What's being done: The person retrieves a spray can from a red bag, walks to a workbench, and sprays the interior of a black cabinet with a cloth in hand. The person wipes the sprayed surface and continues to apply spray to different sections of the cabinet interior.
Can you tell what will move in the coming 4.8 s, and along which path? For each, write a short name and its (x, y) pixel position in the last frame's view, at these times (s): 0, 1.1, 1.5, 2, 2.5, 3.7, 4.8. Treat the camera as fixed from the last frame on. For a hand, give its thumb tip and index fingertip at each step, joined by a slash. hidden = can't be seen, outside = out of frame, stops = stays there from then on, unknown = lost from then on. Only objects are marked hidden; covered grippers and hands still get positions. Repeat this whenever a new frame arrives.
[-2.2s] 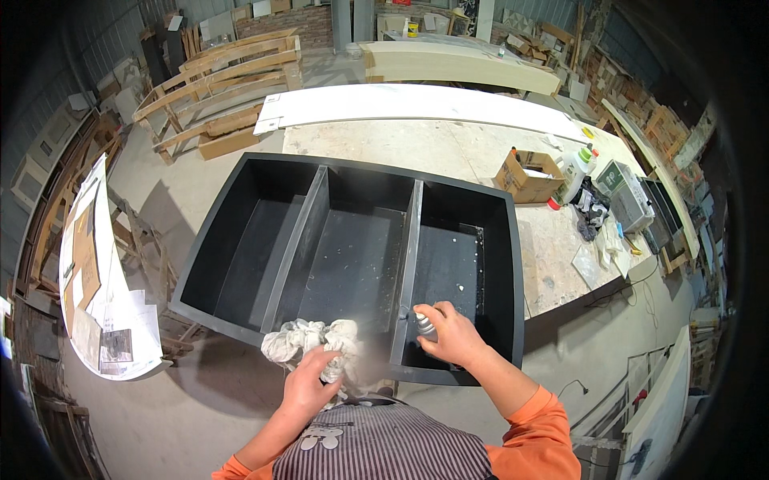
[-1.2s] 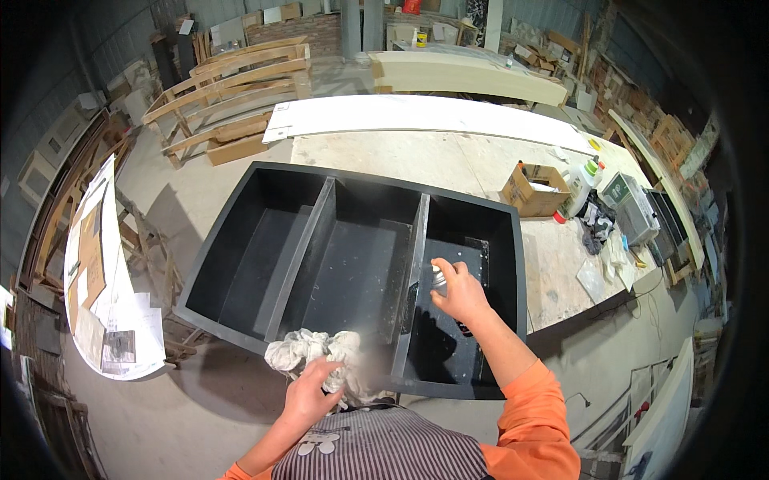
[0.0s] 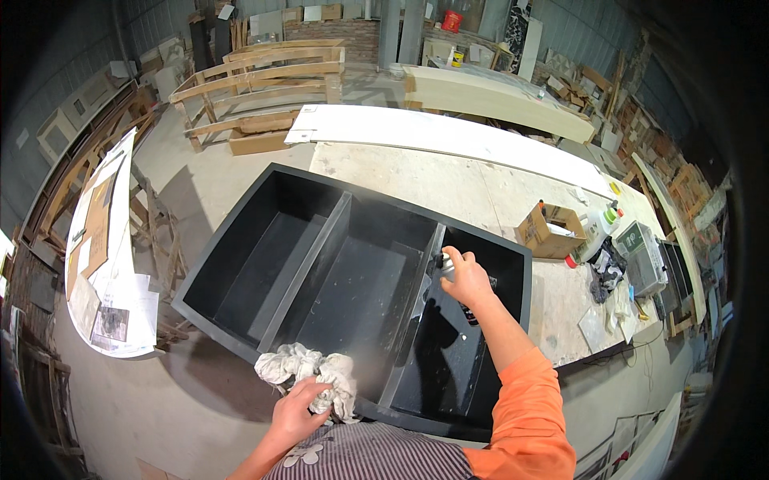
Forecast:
aerosol spray can: (457, 283) (461, 260) (461, 258) (460, 257) (459, 256) (488, 302) (453, 382)
small black cap: (320, 402) (320, 403) (320, 403) (320, 403) (320, 404) (319, 403) (238, 340)
left hand: (330, 409)/(328, 388) (328, 410)/(328, 389) (329, 410)/(328, 389) (330, 410)/(328, 389) (330, 410)/(328, 389) (328, 408)/(328, 387) (235, 317)/(247, 321)
right hand: (444, 281)/(447, 249) (450, 259)/(454, 227) (449, 257)/(453, 226) (449, 257)/(453, 226) (450, 255)/(451, 226) (476, 285)/(496, 248) (450, 380)/(491, 325)

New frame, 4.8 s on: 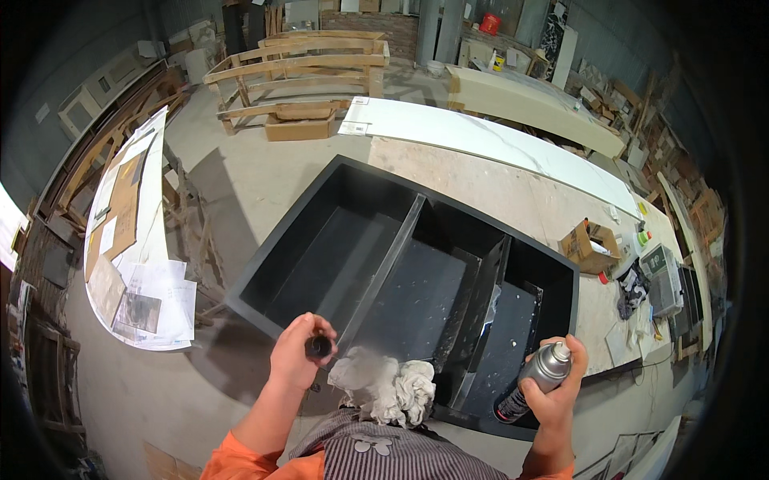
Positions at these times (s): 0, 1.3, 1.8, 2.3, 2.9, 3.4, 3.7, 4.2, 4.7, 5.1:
aerosol spray can: (530, 385) (519, 433) (519, 420) (494, 446) (488, 422) (497, 440) (493, 453) (491, 462) (493, 454) (488, 439)
white cloth rag: (384, 386) (352, 349) (379, 296) (395, 273) (360, 342) (394, 272) (392, 263) (357, 344) (292, 298) (345, 291)
small black cap: (317, 347) hidden hidden hidden (297, 323) (297, 323) hidden hidden hidden hidden
left hand: (309, 320)/(322, 324) (352, 332)/(340, 292) (401, 243)/(401, 224) (412, 230)/(412, 214) (353, 367)/(347, 313) (397, 250)/(409, 217) (413, 238)/(415, 224) (344, 347)/(348, 341) (295, 271)/(305, 267) (354, 275)/(353, 264)
right hand: (525, 384)/(566, 336) (517, 434)/(570, 398) (513, 423)/(566, 391) (495, 442)/(549, 422) (478, 425)/(536, 397) (485, 444)/(540, 425) (480, 457)/(534, 442) (478, 463)/(532, 446) (480, 455)/(534, 435) (481, 441)/(536, 419)

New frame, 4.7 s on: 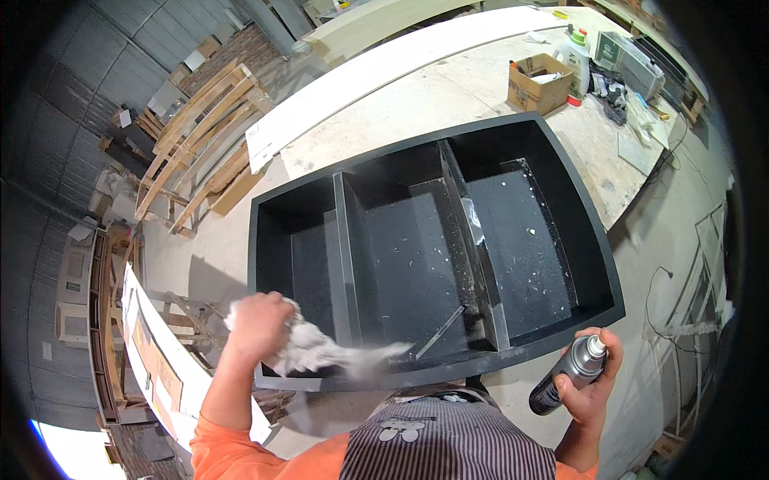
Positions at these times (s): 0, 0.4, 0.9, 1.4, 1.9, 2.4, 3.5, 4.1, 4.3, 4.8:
aerosol spray can: (568, 376) (553, 365) (555, 356) (509, 352) (518, 346) (523, 333) (549, 353) (548, 359) (538, 365) (494, 396)
white cloth rag: (303, 344) (342, 301) (343, 207) (357, 278) (315, 218) (326, 213) (328, 274) stops
left hand: (282, 326)/(288, 316) (339, 285)/(333, 276) (353, 188)/(350, 189) (378, 255)/(377, 248) (359, 202)/(355, 192) (360, 205)/(360, 191) (367, 166)/(384, 178) (372, 185)/(376, 179) (379, 200)/(385, 200) (364, 288)/(386, 296)
right hand: (556, 383)/(603, 331) (546, 371)/(593, 312) (548, 355)/(590, 294) (506, 340)/(540, 268) (515, 340)/(546, 271) (513, 338)/(539, 272) (530, 363)/(562, 308) (524, 372)/(566, 315) (520, 370)/(558, 313) (485, 405)/(535, 338)

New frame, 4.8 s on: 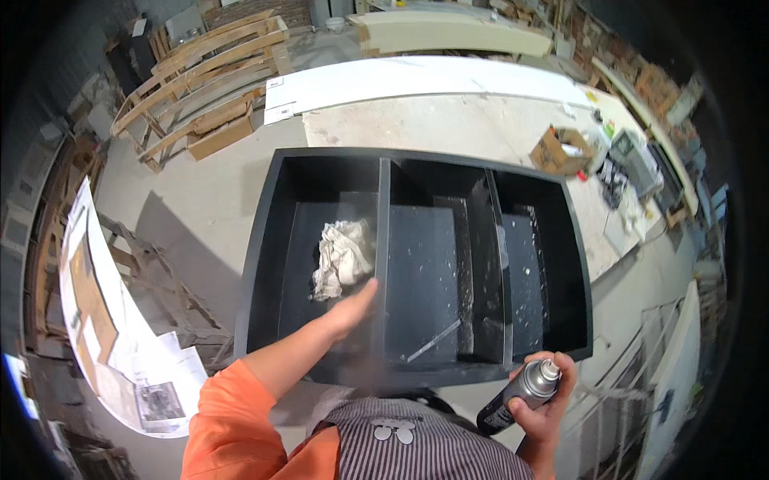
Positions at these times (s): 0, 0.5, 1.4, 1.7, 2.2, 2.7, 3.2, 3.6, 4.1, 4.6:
aerosol spray can: (518, 397) (535, 396) (547, 388) (535, 377) (510, 342) (460, 309) (430, 294) (391, 296) (456, 334) (353, 290)
left hand: (371, 280)/(381, 293) (363, 335)/(356, 355) (334, 354)/(336, 351) (311, 356)/(296, 356) (296, 361)/(298, 362) (297, 349)/(291, 341) (314, 355)/(307, 344) (316, 356)/(307, 346) (315, 353)/(311, 344) (358, 329)/(368, 279)
right hand: (508, 405)/(558, 351) (516, 409)/(563, 362) (526, 407)/(566, 358) (516, 397)/(551, 343) (492, 356)/(536, 289) (455, 308)/(489, 238) (423, 282)/(446, 219) (379, 273)/(425, 209) (455, 315)/(515, 250) (355, 321)/(381, 260)

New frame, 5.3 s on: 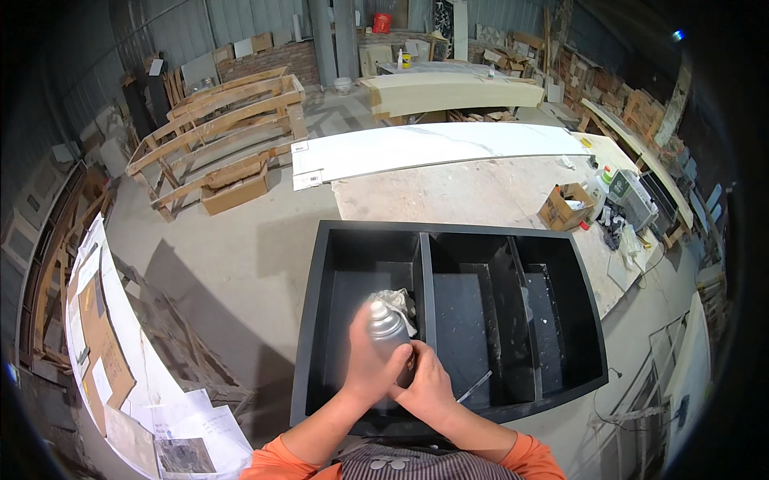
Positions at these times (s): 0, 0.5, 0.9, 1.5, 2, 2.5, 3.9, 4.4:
aerosol spray can: (390, 344) (379, 351) (375, 355) (392, 278) (404, 264) (405, 267) (393, 410) (396, 410)
left hand: (402, 348)/(365, 302) (380, 343)/(346, 304) (365, 343)/(340, 298) (403, 280)/(389, 249) (415, 266)/(405, 240) (415, 272)/(406, 246) (389, 421)/(417, 401) (391, 423)/(420, 406)
right hand: (382, 382)/(413, 344) (378, 393)/(406, 349) (371, 406)/(401, 356) (465, 404)/(477, 381) (474, 403)/(481, 394) (473, 403)/(479, 394) (482, 400)/(484, 393) (482, 400)/(484, 392)

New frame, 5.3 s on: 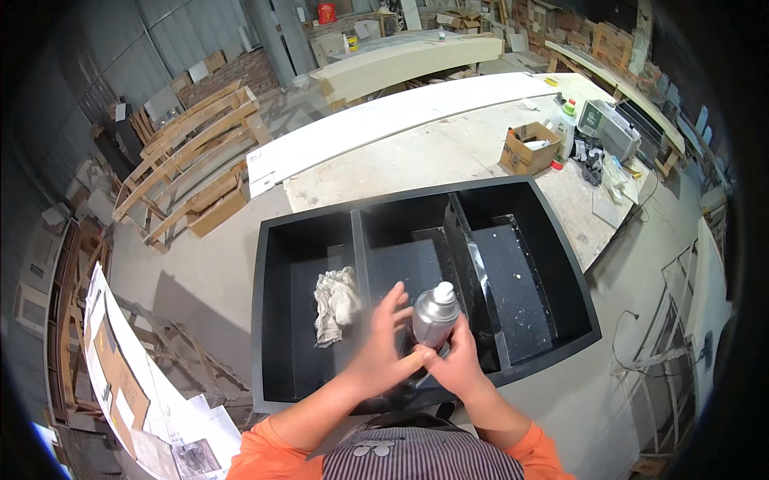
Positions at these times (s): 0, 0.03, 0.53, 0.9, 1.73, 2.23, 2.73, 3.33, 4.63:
aerosol spray can: (431, 328) (437, 324) (428, 330) (402, 280) (384, 261) (396, 251) (545, 265) (593, 323) (604, 316)
left hand: (428, 353)/(396, 287) (429, 359)/(402, 294) (429, 372)/(414, 346) (360, 375)/(340, 355) (296, 437)/(279, 428) (307, 431)/(292, 420) (346, 428)/(343, 417) (375, 404)/(362, 399) (370, 448)/(359, 448)
right hand: (411, 350)/(434, 305) (417, 348)/(439, 304) (417, 325)/(448, 276) (387, 267)/(401, 228) (368, 253)/(375, 222) (381, 237)/(393, 198) (546, 253)/(567, 193) (599, 326)/(628, 269) (606, 325)/(635, 272)

